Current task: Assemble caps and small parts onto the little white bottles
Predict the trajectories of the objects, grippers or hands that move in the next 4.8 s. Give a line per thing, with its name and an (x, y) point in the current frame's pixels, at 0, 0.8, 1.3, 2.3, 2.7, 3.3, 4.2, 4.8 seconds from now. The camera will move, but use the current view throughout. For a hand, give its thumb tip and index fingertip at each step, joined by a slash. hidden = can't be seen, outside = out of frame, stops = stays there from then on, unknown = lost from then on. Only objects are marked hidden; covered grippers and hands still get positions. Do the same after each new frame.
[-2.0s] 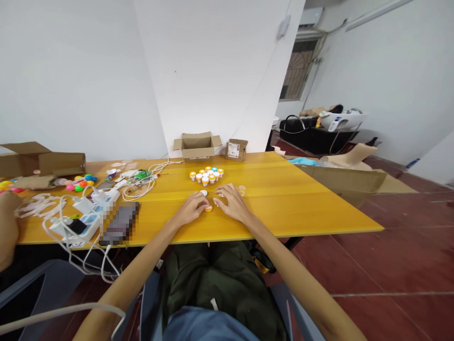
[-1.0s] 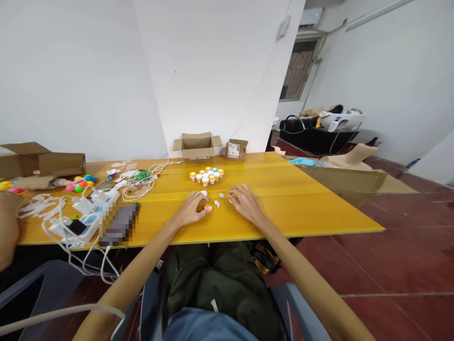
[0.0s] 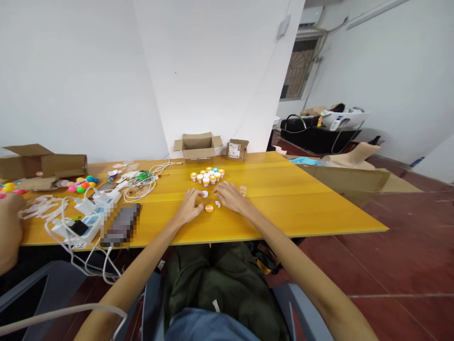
little white bottle body: (205, 194) (207, 188) (212, 194) (210, 201) stops
left hand: (200, 204)/(204, 198) (209, 209)/(204, 202) (212, 211)/(207, 203) stops
right hand: (216, 195)/(212, 197) (205, 191)/(205, 193) (210, 193)/(214, 196) (206, 202)/(212, 205) stops

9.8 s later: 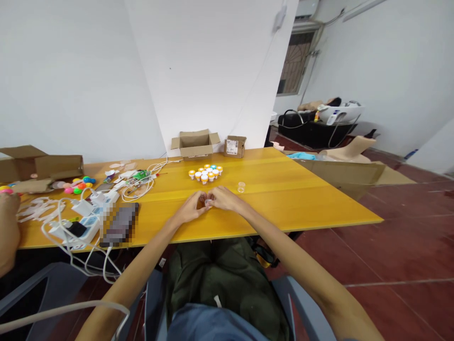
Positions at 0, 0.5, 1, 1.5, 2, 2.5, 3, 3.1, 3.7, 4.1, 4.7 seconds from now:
small white patterned part: hidden hidden hidden hidden (217, 200) (217, 199) (225, 193) (226, 192) (222, 191) stops
left hand: (210, 207)/(208, 202) (210, 207)/(209, 202) (210, 206)/(209, 201) (210, 206)/(210, 200) (206, 205)/(207, 198) (207, 204)/(207, 198) (216, 192)/(218, 188) (221, 194)/(221, 192) (223, 195)/(222, 193) (221, 192)/(220, 190) (220, 195)/(217, 190)
right hand: (207, 205)/(207, 206) (207, 205)/(207, 205) (207, 204)/(207, 204) (207, 200)/(208, 201) (226, 194)/(225, 196) (216, 202)/(218, 203) (227, 196)/(224, 197) (228, 195)/(225, 195) (223, 193)/(223, 194) (220, 191)/(225, 192) (217, 194)/(224, 194)

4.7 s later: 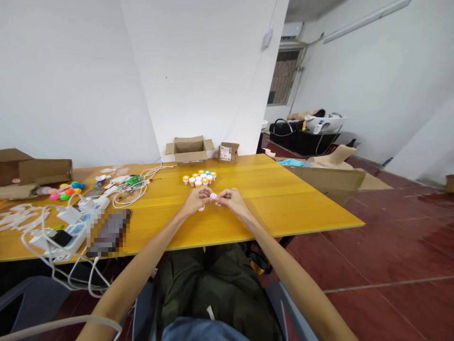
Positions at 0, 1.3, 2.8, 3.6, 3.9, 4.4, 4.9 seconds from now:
small white patterned part: (214, 196) (213, 195) (203, 192) stops
tiny white plastic piece: hidden hidden hidden (217, 204) (210, 195) (206, 193) (206, 193)
left hand: (214, 200)/(211, 196) (216, 200)/(211, 197) (206, 189)/(202, 191) (206, 194)/(201, 192) (205, 195)/(201, 193) stops
right hand: (211, 199)/(218, 199) (210, 201)/(214, 199) (223, 206)/(221, 206) (215, 207)/(213, 206) (206, 197)/(208, 195) (203, 193)/(204, 193) (204, 193)/(203, 195)

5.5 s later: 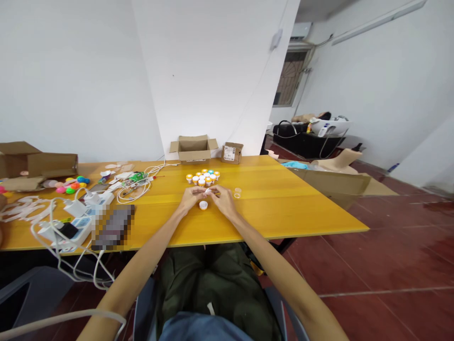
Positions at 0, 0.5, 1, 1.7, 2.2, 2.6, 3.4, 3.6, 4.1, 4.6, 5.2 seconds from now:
small white patterned part: (206, 191) (206, 192) (207, 192) (207, 192) (207, 192) (207, 193) (206, 200) stops
left hand: (209, 195)/(207, 193) (209, 196)/(207, 193) (209, 195)/(207, 193) (211, 195)/(208, 194) (211, 194)/(206, 194) (209, 196)/(205, 196) (209, 210)/(206, 201) (210, 211)/(206, 202) stops
right hand: (207, 192)/(205, 194) (208, 192)/(205, 193) (207, 192)/(205, 192) (206, 192)/(206, 193) (204, 193)/(205, 193) (205, 194)/(203, 197) (203, 201)/(202, 201) (203, 201)/(200, 201) (204, 202)/(198, 202) (204, 202)/(199, 203) (215, 196)/(211, 194)

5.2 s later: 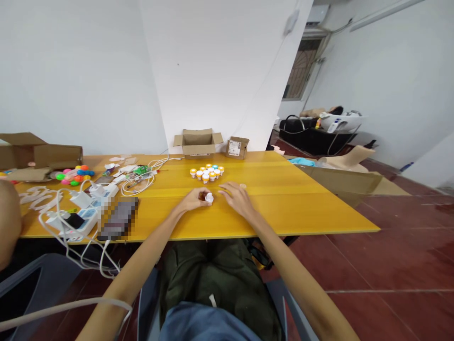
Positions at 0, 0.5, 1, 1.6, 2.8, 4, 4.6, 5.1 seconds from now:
clear plastic cap: (243, 188) (235, 191) (211, 191) hidden (210, 196) (213, 193) stops
left hand: (212, 206)/(211, 199) (211, 206)/(211, 199) (214, 206)/(211, 199) (214, 206)/(210, 198) (214, 206)/(212, 199) (212, 193)/(210, 194) (213, 198)/(209, 190) (212, 197)/(209, 190)
right hand: (219, 191)/(214, 189) (234, 193)/(233, 191) (211, 195)/(207, 195) unknown

